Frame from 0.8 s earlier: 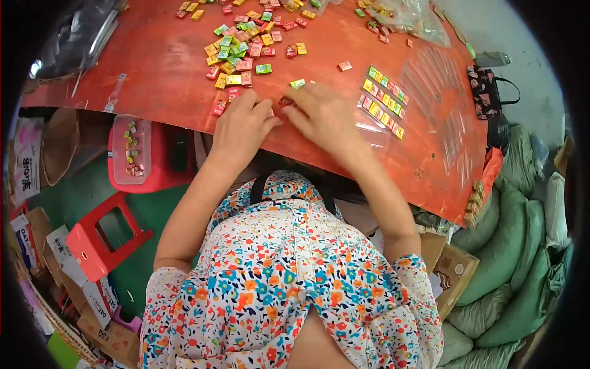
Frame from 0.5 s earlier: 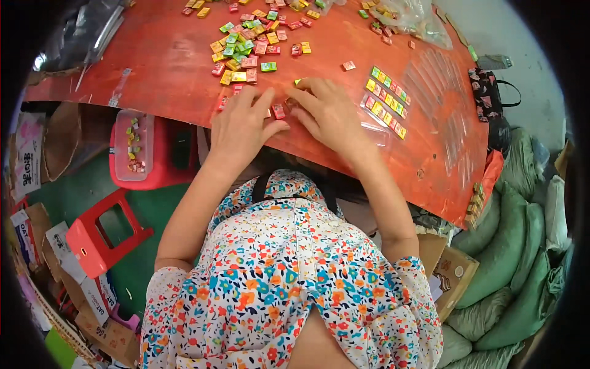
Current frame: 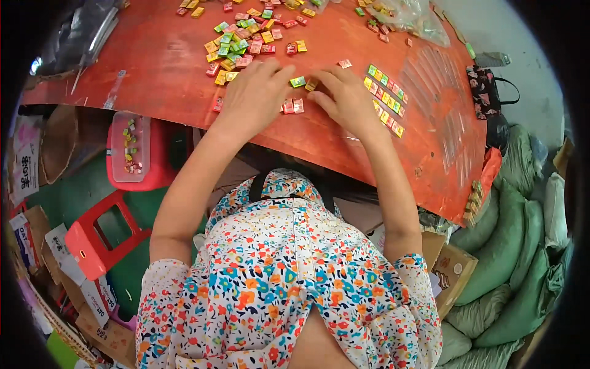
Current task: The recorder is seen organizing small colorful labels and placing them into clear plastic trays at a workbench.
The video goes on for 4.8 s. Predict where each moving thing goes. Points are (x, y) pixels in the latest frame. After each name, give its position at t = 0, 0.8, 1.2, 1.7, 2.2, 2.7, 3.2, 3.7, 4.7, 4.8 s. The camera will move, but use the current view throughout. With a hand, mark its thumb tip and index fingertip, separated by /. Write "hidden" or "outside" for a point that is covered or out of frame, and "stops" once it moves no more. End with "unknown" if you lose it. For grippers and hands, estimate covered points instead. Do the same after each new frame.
small green label: (298, 82) (256, 111) hidden hidden hidden hidden hidden hidden (358, 101) (357, 102)
small yellow label: hidden (266, 109) (265, 109) (264, 109) (262, 110) (346, 120) hidden hidden (360, 106) (359, 107)
small pink label: (270, 110) (280, 106) (280, 106) (276, 106) (272, 106) (356, 122) (352, 129) (357, 123) (367, 112) (367, 114)
small red label: (288, 107) (288, 107) (288, 107) (286, 106) (285, 105) (376, 128) (373, 135) (373, 135) (388, 123) (388, 125)
small pink label: (298, 105) (298, 105) (298, 105) (297, 102) (291, 102) (372, 125) (364, 131) (369, 128) (378, 123) (378, 124)
small yellow label: (312, 84) (310, 106) (310, 106) (306, 100) (331, 111) (352, 123) (371, 133) (376, 132) (386, 128) (386, 129)
small pink label: (345, 64) (335, 82) (331, 90) (317, 100) hidden hidden hidden hidden (394, 132) (393, 133)
clear plastic tray: (363, 135) (363, 135) (363, 135) (363, 135) (363, 135) (363, 135) (363, 135) (363, 135) (392, 126) (391, 127)
left hand: (286, 104)/(281, 83) (263, 121)/(251, 107) (277, 121)/(267, 90) (302, 110)/(301, 93) (271, 119)/(265, 93) (347, 119)/(344, 105) (334, 153)/(343, 119) (334, 175)/(348, 121) (358, 98)/(349, 82) (358, 98)/(348, 82)
right hand: (318, 94)/(318, 76) (332, 85)/(327, 67) (335, 90)/(335, 79) (316, 108)/(320, 92) (307, 109)/(303, 87) (371, 122)/(372, 105) (375, 142)/(379, 122) (340, 161)/(356, 124) (392, 128)/(400, 124) (392, 128)/(401, 123)

